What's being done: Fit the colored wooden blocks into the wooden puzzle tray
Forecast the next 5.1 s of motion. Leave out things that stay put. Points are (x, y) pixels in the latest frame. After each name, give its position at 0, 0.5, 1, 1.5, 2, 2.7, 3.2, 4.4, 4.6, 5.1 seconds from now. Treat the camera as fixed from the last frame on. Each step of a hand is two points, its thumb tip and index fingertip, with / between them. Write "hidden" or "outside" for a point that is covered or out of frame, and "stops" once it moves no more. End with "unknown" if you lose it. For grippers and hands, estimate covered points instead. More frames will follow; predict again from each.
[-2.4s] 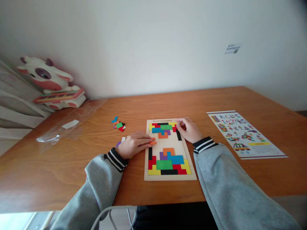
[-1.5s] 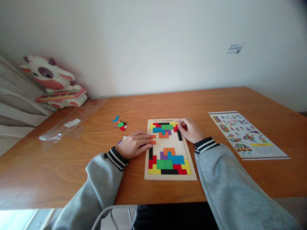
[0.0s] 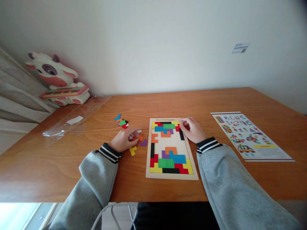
orange U-shaped block: (140, 137) (138, 138) (135, 135) (150, 134) (159, 142) (182, 129) (181, 145) stops
left hand: (138, 139)/(142, 130) (144, 139)/(142, 132) (145, 139)/(142, 134) (152, 137)/(152, 132) (160, 145)/(159, 144) (147, 131)/(146, 128) (150, 133)/(149, 130) (151, 134)/(149, 131) stops
right hand: (180, 124)/(180, 123) (181, 124)/(180, 122) (181, 125)/(180, 122) (176, 125)/(174, 124) (162, 146)/(164, 144) (186, 125)/(184, 123) (180, 140)/(179, 140) (182, 156)/(180, 144) (182, 154)/(180, 144) (181, 150)/(182, 141)

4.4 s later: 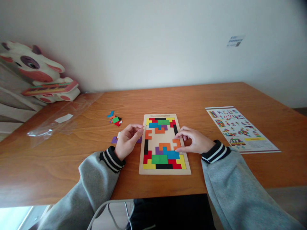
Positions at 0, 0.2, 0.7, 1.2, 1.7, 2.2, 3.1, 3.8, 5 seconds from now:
purple T-shaped block: (115, 140) (115, 140) (115, 140) (115, 140) hidden hidden (115, 139) (130, 129) (150, 130)
left hand: (144, 130)/(143, 128) (144, 130)/(143, 128) (145, 130)/(143, 129) (145, 131)/(144, 130) (130, 125)/(128, 122) (122, 137)/(120, 132) (116, 142)/(114, 137) (135, 131)/(136, 128) (148, 135)/(151, 133)
right hand: (176, 151)/(174, 140) (176, 150)/(175, 140) (176, 145)/(176, 137) (177, 140)/(176, 133) (176, 139)/(177, 133) (179, 134)/(178, 131) (180, 133)/(177, 129) stops

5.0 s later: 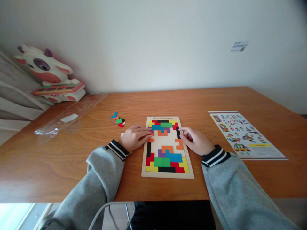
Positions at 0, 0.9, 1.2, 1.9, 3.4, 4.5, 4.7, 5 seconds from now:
purple T-shaped block: (141, 142) (141, 142) (141, 142) (140, 140) (181, 144) (180, 153) stops
left hand: (151, 137)/(153, 135) (150, 137)/(151, 134) (138, 140)/(137, 137) (143, 143)/(144, 134) (161, 150)/(164, 148) (163, 153)/(166, 152) stops
right hand: (182, 136)/(179, 132) (182, 136)/(179, 132) (182, 136)/(179, 132) (182, 136)/(179, 132) (184, 145)/(183, 143) (186, 155)/(179, 152) (185, 157)/(177, 152) (182, 172)/(173, 164)

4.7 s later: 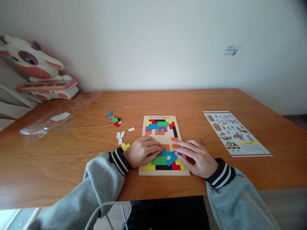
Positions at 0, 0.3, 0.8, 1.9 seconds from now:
right hand: (181, 155)/(173, 151) (178, 169)/(169, 162) (177, 176)/(171, 165) (176, 168)/(172, 150)

